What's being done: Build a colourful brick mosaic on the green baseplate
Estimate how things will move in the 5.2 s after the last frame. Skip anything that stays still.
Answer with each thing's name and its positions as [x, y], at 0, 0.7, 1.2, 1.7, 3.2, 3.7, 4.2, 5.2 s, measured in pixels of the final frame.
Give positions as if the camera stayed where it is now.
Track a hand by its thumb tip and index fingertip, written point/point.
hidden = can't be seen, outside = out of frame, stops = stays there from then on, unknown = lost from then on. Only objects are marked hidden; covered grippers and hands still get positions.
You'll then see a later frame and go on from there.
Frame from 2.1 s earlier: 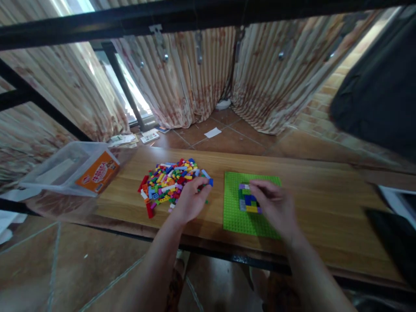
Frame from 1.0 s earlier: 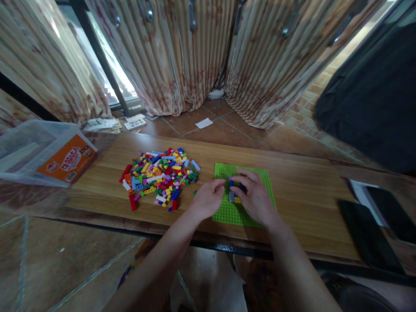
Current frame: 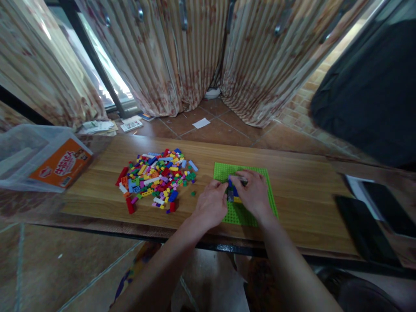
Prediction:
left hand: [225, 194]/[229, 186] [226, 197]/[229, 186] [225, 196]/[229, 181] [224, 201]/[230, 183] [226, 202]/[224, 207] [229, 208]/[226, 212] [197, 182]/[200, 192] [101, 157]/[116, 166]
right hand: [232, 177]/[235, 174] [237, 173]/[235, 173] [254, 180]/[250, 181] [250, 183]/[250, 182] unknown

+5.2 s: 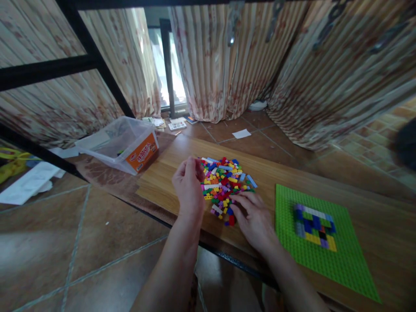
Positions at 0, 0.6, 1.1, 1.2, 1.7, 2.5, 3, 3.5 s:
left hand: [195, 156]/[201, 165] [190, 155]/[197, 164] [190, 155]/[197, 164] stops
right hand: [234, 204]/[229, 199] [230, 202]/[227, 200] [218, 213]/[210, 207] [216, 215]/[210, 208] [215, 209]/[212, 208] [218, 209]/[220, 204] [227, 202]/[223, 199] [217, 200]/[214, 198]

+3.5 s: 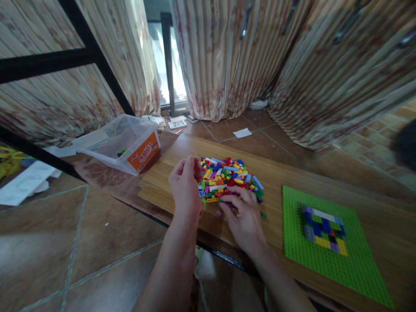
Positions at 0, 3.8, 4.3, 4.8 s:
left hand: [195, 156]/[200, 164] [286, 246]/[286, 248] [259, 261]/[264, 250] [309, 240]/[301, 209]

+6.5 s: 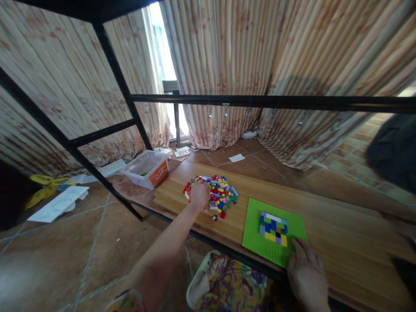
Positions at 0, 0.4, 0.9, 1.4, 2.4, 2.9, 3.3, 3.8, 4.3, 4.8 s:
small yellow brick: hidden hidden hidden hidden hidden hidden [261, 216] [272, 231] hidden hidden
left hand: [207, 189]/[209, 188] [206, 187]/[208, 190] [205, 185]/[207, 184] [211, 186]/[214, 185] [218, 188]/[219, 186] [219, 191]/[222, 185] [261, 218]/[261, 208] [270, 233]/[270, 219] [252, 227]/[255, 217] [257, 230]/[262, 221]
right hand: [292, 256]/[287, 242] [293, 253]/[289, 239] [292, 252]/[288, 239] [293, 253]/[288, 239] [293, 251]/[288, 236] [293, 251]/[288, 236] [298, 239]/[289, 231] [277, 236]/[270, 231] [275, 222]/[270, 222] [268, 220]/[264, 220]

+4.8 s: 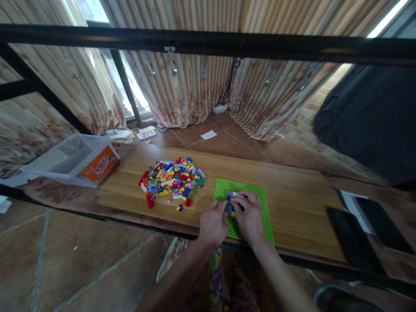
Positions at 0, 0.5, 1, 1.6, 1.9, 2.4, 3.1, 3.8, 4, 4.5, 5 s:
left hand: [223, 213]/[228, 202] [223, 213]/[228, 202] [222, 214]/[228, 198] [222, 224]/[230, 202] [224, 224]/[231, 202] [183, 212]/[189, 204] [176, 209]/[179, 209] [175, 204]/[177, 203] [173, 203]/[175, 200] [173, 203]/[178, 199] [174, 202]/[180, 200]
right hand: [233, 200]/[230, 201] [231, 200]/[229, 204] [270, 207]/[264, 204] [271, 211]/[267, 208] [275, 209]/[272, 207] stops

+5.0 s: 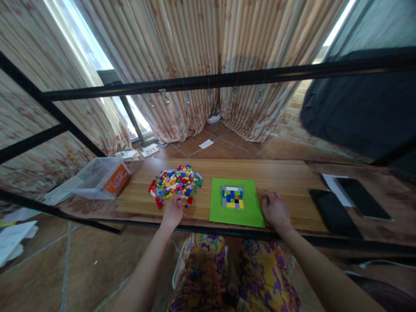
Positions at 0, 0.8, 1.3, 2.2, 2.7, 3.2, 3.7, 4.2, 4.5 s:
small purple brick: [179, 199] [179, 196] hidden hidden hidden hidden [222, 188] stops
left hand: [179, 202]/[184, 200] [186, 198]/[185, 196] [216, 199]/[220, 199] [227, 194]/[230, 198] [227, 194]/[228, 197] [226, 195]/[227, 194] [222, 192]/[223, 190] [226, 192]/[223, 190] [226, 192]/[223, 190]

